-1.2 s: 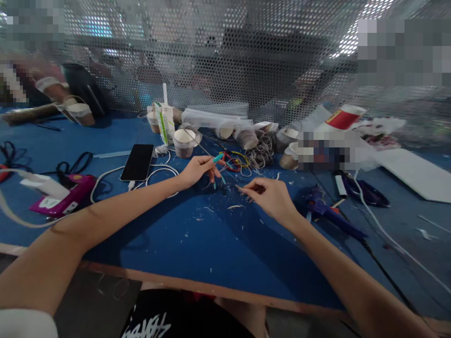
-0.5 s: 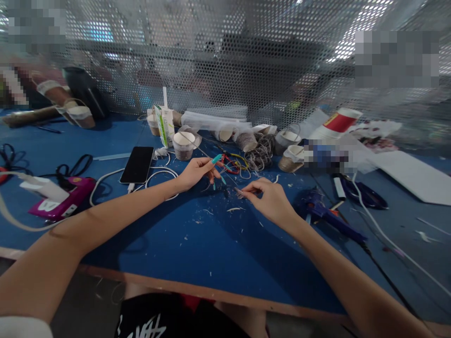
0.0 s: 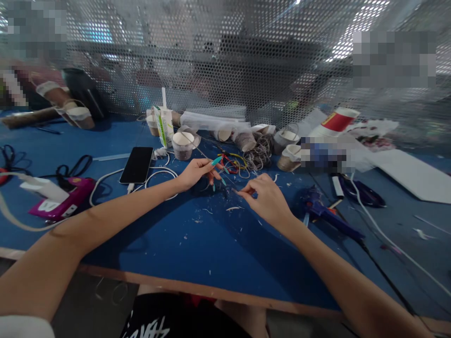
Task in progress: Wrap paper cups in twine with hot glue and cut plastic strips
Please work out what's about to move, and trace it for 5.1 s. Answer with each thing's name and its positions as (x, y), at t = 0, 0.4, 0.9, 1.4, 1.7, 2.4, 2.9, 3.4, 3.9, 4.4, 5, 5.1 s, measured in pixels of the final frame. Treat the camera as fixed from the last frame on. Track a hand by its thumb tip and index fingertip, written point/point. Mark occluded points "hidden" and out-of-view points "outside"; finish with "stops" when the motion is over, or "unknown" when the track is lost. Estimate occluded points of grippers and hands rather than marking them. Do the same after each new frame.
strand of twine: (237, 177) (236, 178) (236, 179) (236, 177) (235, 178) (235, 179) (204, 186) stops

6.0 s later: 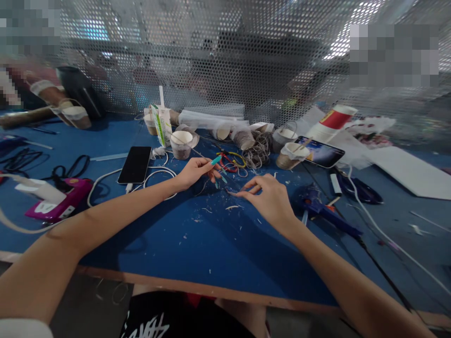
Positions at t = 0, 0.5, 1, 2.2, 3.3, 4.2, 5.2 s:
strand of twine: (202, 188) (199, 187) (197, 187) (198, 187) (233, 176) stops

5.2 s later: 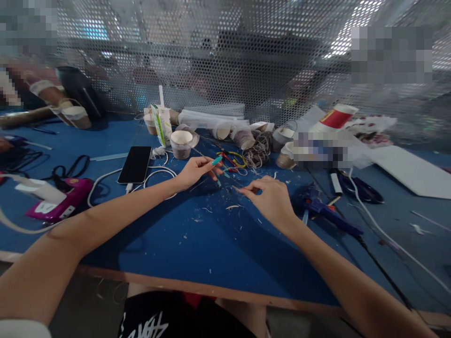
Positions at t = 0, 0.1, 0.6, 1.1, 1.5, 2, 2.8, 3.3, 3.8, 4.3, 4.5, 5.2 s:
strand of twine: (236, 175) (236, 176) (235, 177) (236, 176) (237, 179) (237, 177) (237, 177) (236, 177) (237, 177) (234, 177) (228, 178) (223, 178)
left hand: (273, 161)/(273, 167) (273, 163)/(273, 167) (275, 163)/(271, 170) (274, 164)/(273, 169) (275, 164)/(271, 170) (275, 166)/(272, 170) (275, 168)/(273, 171) (274, 165)/(272, 170) (275, 167)/(274, 170) (275, 169)/(276, 174) (275, 166)/(278, 172) (265, 158)/(273, 155)
right hand: (293, 187)/(299, 196) (293, 188)/(300, 196) (290, 187)/(296, 195) (293, 189)/(297, 195) (288, 189)/(296, 196) (292, 188)/(294, 194) (291, 186)/(294, 194) (286, 190)/(289, 186) (291, 188)/(293, 194) stops

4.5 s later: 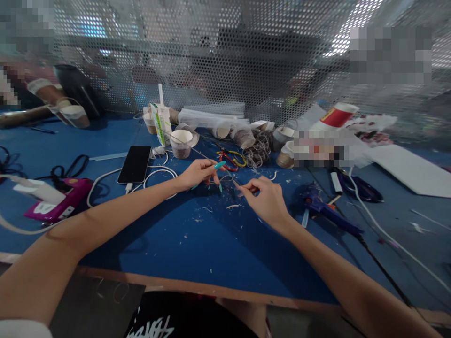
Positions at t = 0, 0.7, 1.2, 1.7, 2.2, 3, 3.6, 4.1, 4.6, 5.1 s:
blue hot glue gun: (320, 204) (320, 204) (320, 204) (312, 206) (285, 179) (278, 183) (272, 186) (283, 175) (273, 188) (273, 187)
left hand: (275, 165)/(278, 171) (266, 157)/(273, 154) (267, 156)/(272, 152) (267, 157)/(275, 152) (268, 158)/(275, 153) (273, 163)/(284, 165) (274, 164)/(282, 166) (273, 163)/(283, 172) (273, 163)/(284, 165) (273, 163)/(283, 167)
right hand: (293, 185)/(296, 195) (291, 184)/(296, 194) (295, 181)/(303, 180) (368, 217)/(386, 209) (338, 189)/(344, 198) unknown

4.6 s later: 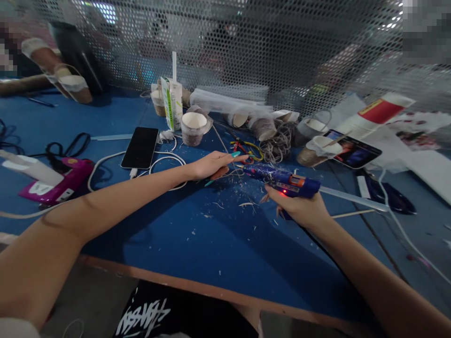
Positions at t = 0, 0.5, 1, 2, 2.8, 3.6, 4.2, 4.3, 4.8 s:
blue hot glue gun: (288, 183) (288, 182) (288, 182) (290, 184) hidden (291, 186) (292, 186) (293, 185) (317, 184)

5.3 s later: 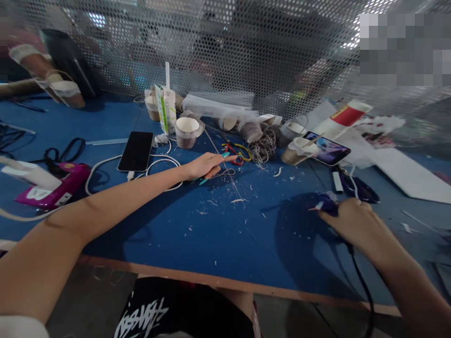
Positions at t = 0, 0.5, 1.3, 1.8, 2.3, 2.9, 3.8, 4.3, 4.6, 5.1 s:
left hand: (279, 156)/(289, 158) (279, 154)/(288, 156) (285, 161)/(294, 161) stops
right hand: (373, 207)/(382, 211) (289, 185)/(286, 188) (285, 195)/(289, 198) (285, 192)/(293, 197) (284, 191)/(293, 197) (283, 192)/(289, 198) (282, 196)/(296, 201) (285, 196)/(288, 202) (284, 199)/(293, 203) (283, 196)/(297, 200)

